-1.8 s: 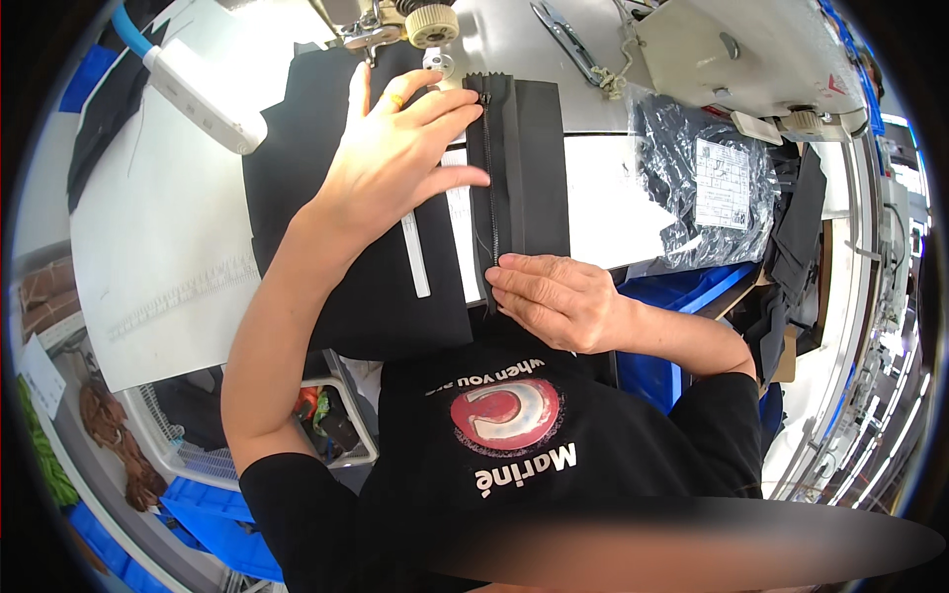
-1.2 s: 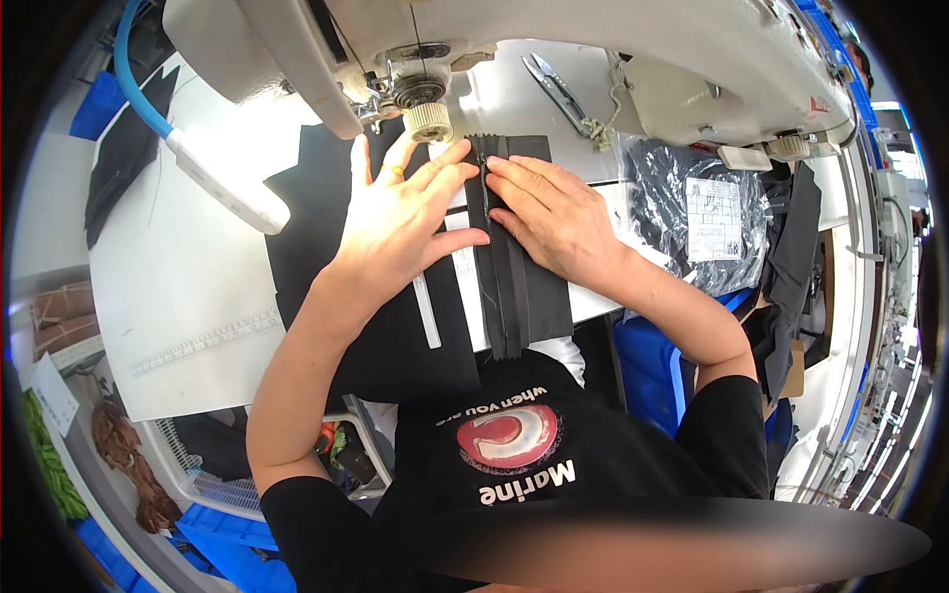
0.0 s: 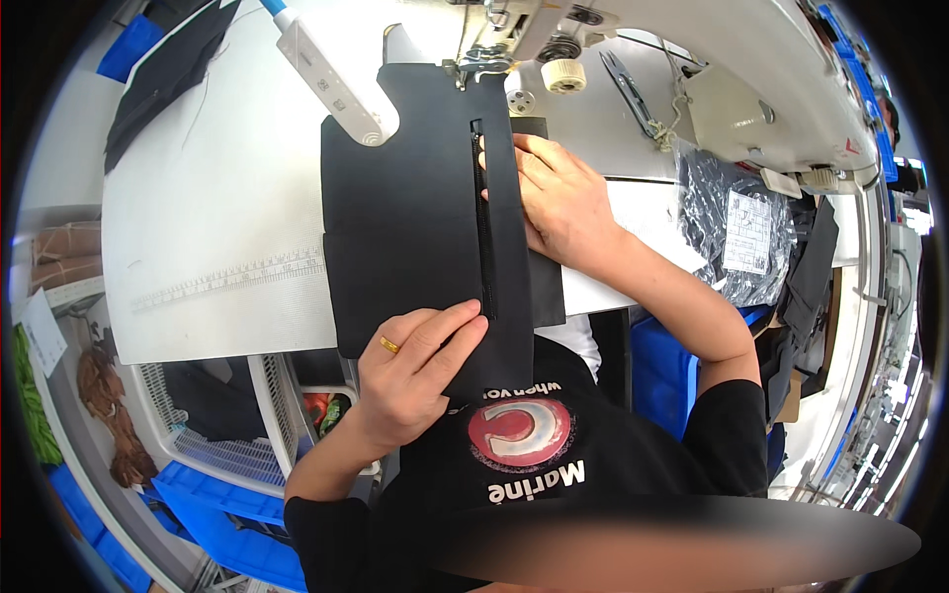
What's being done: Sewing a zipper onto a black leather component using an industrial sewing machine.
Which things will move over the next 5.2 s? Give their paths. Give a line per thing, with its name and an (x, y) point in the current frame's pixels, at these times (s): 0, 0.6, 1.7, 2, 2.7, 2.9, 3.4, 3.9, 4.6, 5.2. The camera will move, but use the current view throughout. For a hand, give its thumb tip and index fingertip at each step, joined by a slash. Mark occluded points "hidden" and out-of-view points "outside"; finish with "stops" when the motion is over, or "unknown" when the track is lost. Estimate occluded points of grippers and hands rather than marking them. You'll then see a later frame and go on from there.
left hand: (443, 357)/(477, 319) (451, 369)/(484, 319) (450, 376)/(488, 326) (452, 373)/(488, 327) (489, 349)/(473, 296) (462, 191)/(472, 155) (468, 181)/(477, 148) (471, 184)/(480, 145) (468, 175)/(476, 144) (469, 189)/(477, 149)
right hand: (502, 194)/(491, 162) (518, 206)/(503, 166) (517, 194)/(502, 153) (518, 198)/(501, 156) (515, 205)/(503, 156) (513, 207)/(503, 162) (511, 208)/(507, 171) (512, 206)/(504, 168) (510, 201)/(501, 164) (497, 186)/(494, 137)

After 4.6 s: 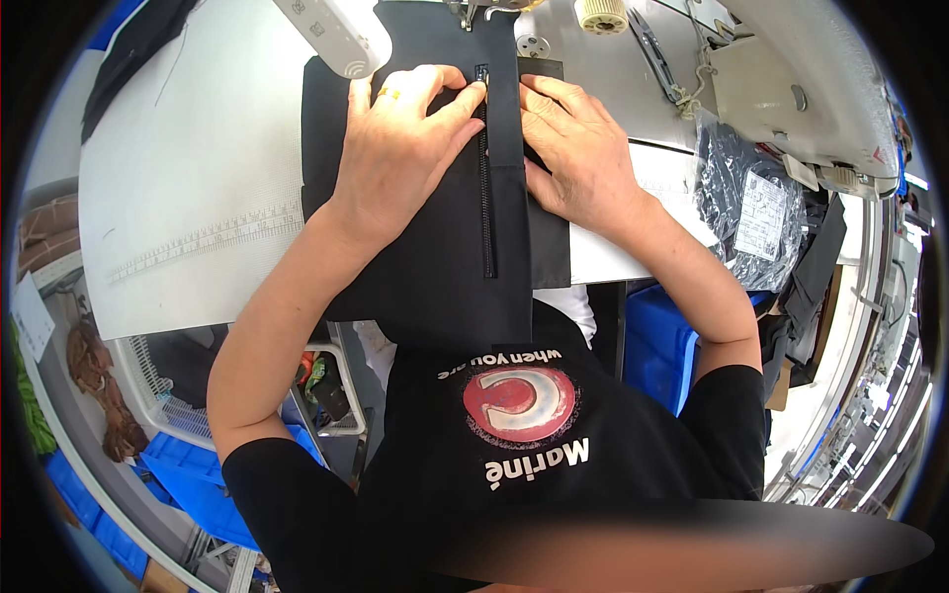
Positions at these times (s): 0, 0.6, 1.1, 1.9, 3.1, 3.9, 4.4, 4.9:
black leather panel with slot: (421, 178) (426, 173) (427, 178) (427, 150) (433, 156) (431, 154) (430, 154) (439, 151)
black zipper with facing strip: (520, 172) (523, 178) (523, 180) (523, 141) (528, 137) (526, 135) (525, 135) (535, 136)
left hand: (469, 124)/(480, 90) (469, 139)/(481, 95) (474, 151)/(477, 96) (472, 113)/(474, 59) (486, 122)/(478, 57) (484, 120)/(476, 55) (485, 121)/(473, 55) (491, 119)/(483, 54)
right hand: (513, 155)/(506, 114) (500, 137)/(500, 84) (500, 147)/(504, 86) (503, 108)/(508, 60) (900, 178)/(893, 168) (899, 175)/(890, 164) unknown

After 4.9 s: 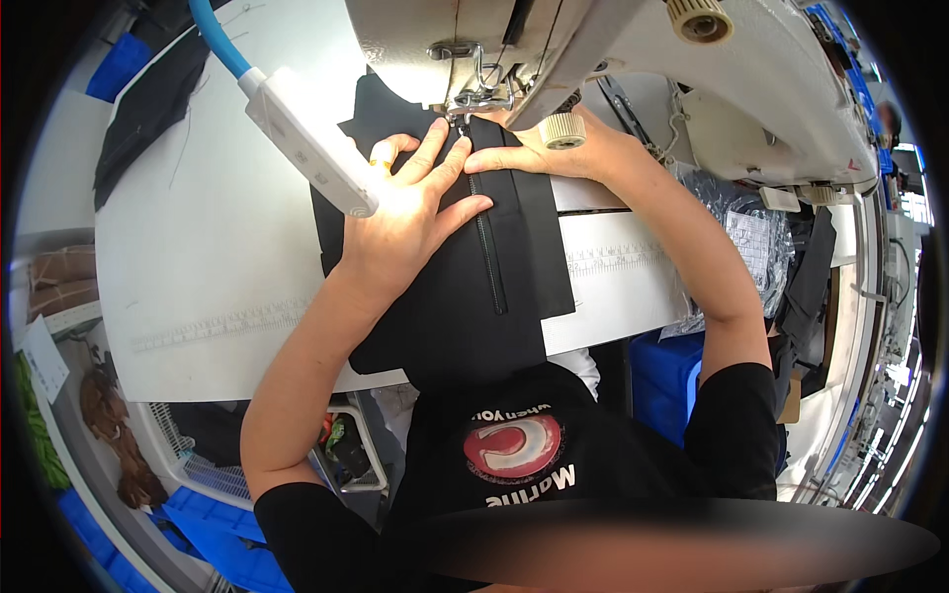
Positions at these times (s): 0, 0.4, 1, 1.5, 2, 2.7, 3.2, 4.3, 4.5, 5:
black leather panel with slot: (433, 234) (426, 236) (424, 236) (423, 231) (420, 226) (418, 223) (417, 217) (402, 199) stops
black zipper with facing strip: (517, 215) (510, 217) (507, 219) (506, 212) (503, 206) (501, 203) (499, 197) stops
left hand: (476, 203)/(461, 142) (470, 201)/(459, 144) (464, 208)/(454, 153) (466, 200)/(459, 146) (462, 192)/(450, 146) (462, 194)/(450, 143) (455, 192)/(440, 143) (445, 242)/(423, 227) (455, 239)/(429, 227) (456, 243)/(428, 229)
right hand: (479, 177)/(462, 115) (484, 182)/(479, 138) (480, 174)/(477, 147) (481, 163)/(481, 143) (480, 157)/(469, 130) (501, 153)/(479, 130) (513, 143)/(506, 133) (503, 300)/(484, 281) (500, 293)/(485, 281) (503, 300)/(492, 290)

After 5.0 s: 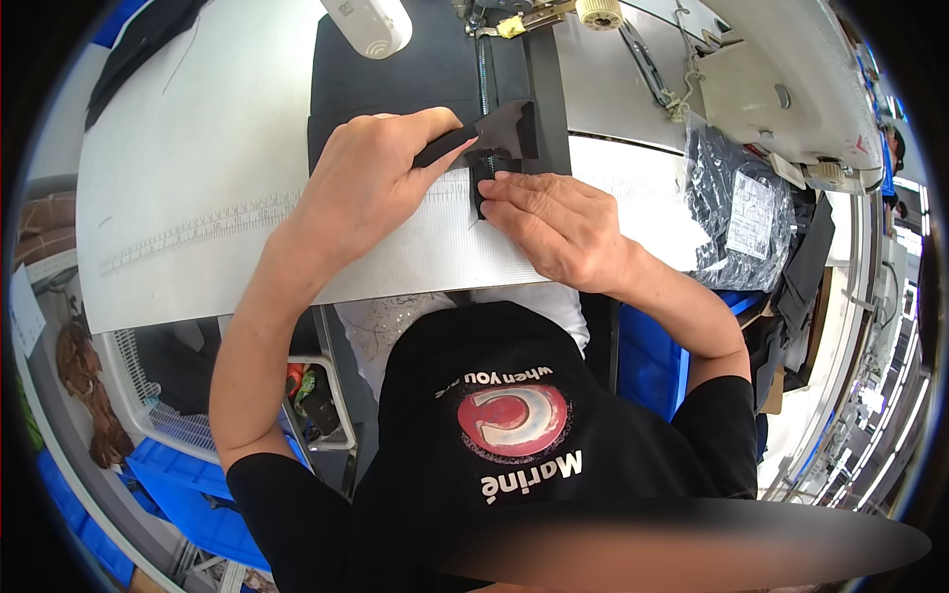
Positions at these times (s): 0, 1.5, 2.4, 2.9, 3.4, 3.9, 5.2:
black leather panel with slot: (415, 98) (419, 128) (419, 130) (420, 127) (419, 118) (417, 90) (409, 36)
black zipper with facing strip: (513, 107) (513, 116) (514, 112) (515, 109) (515, 100) (512, 75) (498, 54)
left hand: (470, 144)/(439, 133) (466, 274)/(467, 219) (469, 172)/(475, 120) unknown
right hand: (510, 220)/(500, 205) (529, 323)/(519, 280) (510, 246)/(497, 208) (509, 240)/(495, 203) (509, 232)/(492, 190) (507, 202)/(491, 157) (498, 128)/(485, 80)

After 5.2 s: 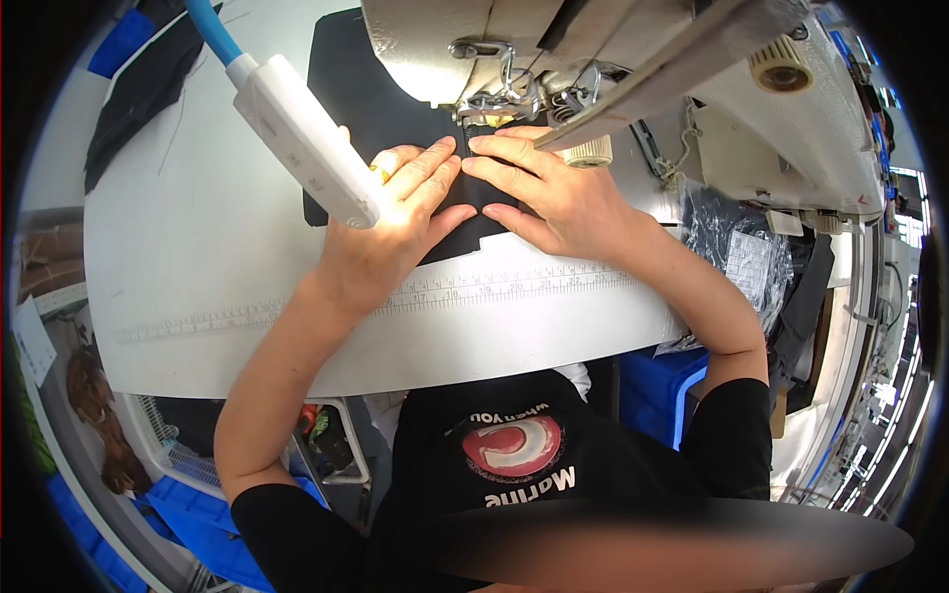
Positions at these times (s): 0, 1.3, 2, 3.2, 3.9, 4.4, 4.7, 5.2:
black leather panel with slot: (397, 119) (393, 105) (393, 105) (452, 125) (566, 134) (541, 124) (539, 134) (535, 127)
black zipper with facing strip: (489, 133) (492, 144) (487, 136) (535, 116) (550, 172) stops
left hand: (456, 216)/(453, 169) (456, 175)/(461, 139) (455, 185)/(462, 146) (515, 185)/(547, 159) (421, 176)/(447, 146) (416, 162)/(439, 147) (412, 173)/(445, 141) (416, 163)/(447, 141)
right hand: (493, 212)/(477, 165) (538, 102)/(525, 123) (498, 174)/(499, 160) (677, 164)/(680, 142) (846, 234)/(881, 237) (875, 192)/(881, 176) (881, 190)/(879, 183) (886, 168)/(874, 161)

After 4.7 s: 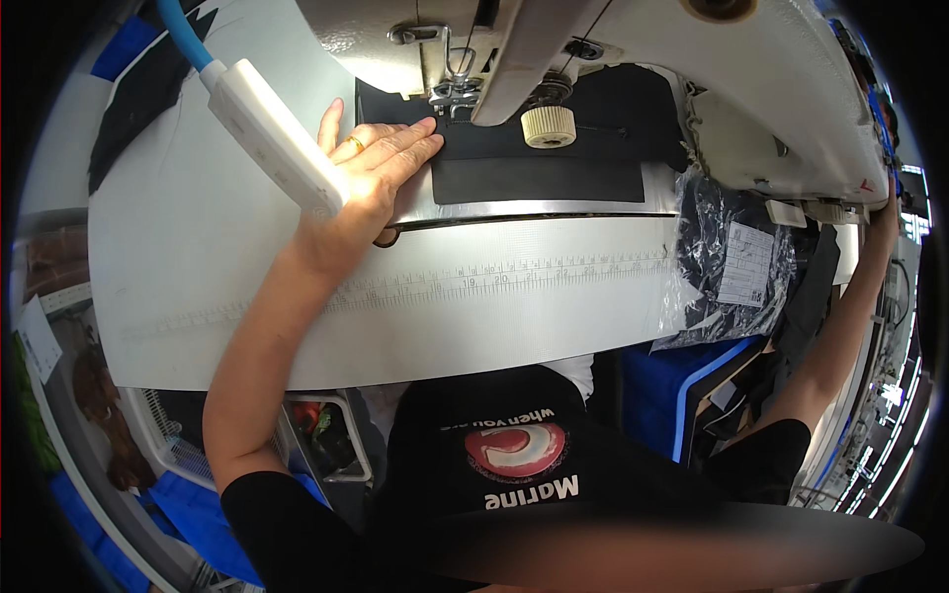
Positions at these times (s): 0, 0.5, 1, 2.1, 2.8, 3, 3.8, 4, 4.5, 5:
black leather panel with slot: (526, 126) (522, 119) (521, 116) hidden (524, 106) (522, 105) (523, 153) (535, 138) (526, 123) (526, 121)
black zipper with facing strip: (537, 165) (536, 160) (536, 159) hidden (539, 158) (538, 156) (537, 235) (533, 211) (535, 210) (537, 201)
right hand: (886, 182)/(884, 175) (890, 160)/(878, 153) (885, 155)/(873, 153) (880, 142)/(883, 143) (881, 193)/(868, 171) (890, 219)/(881, 198) (556, 315)/(551, 283) (488, 313)/(474, 271) (485, 276)/(470, 222) (472, 253)/(457, 198)

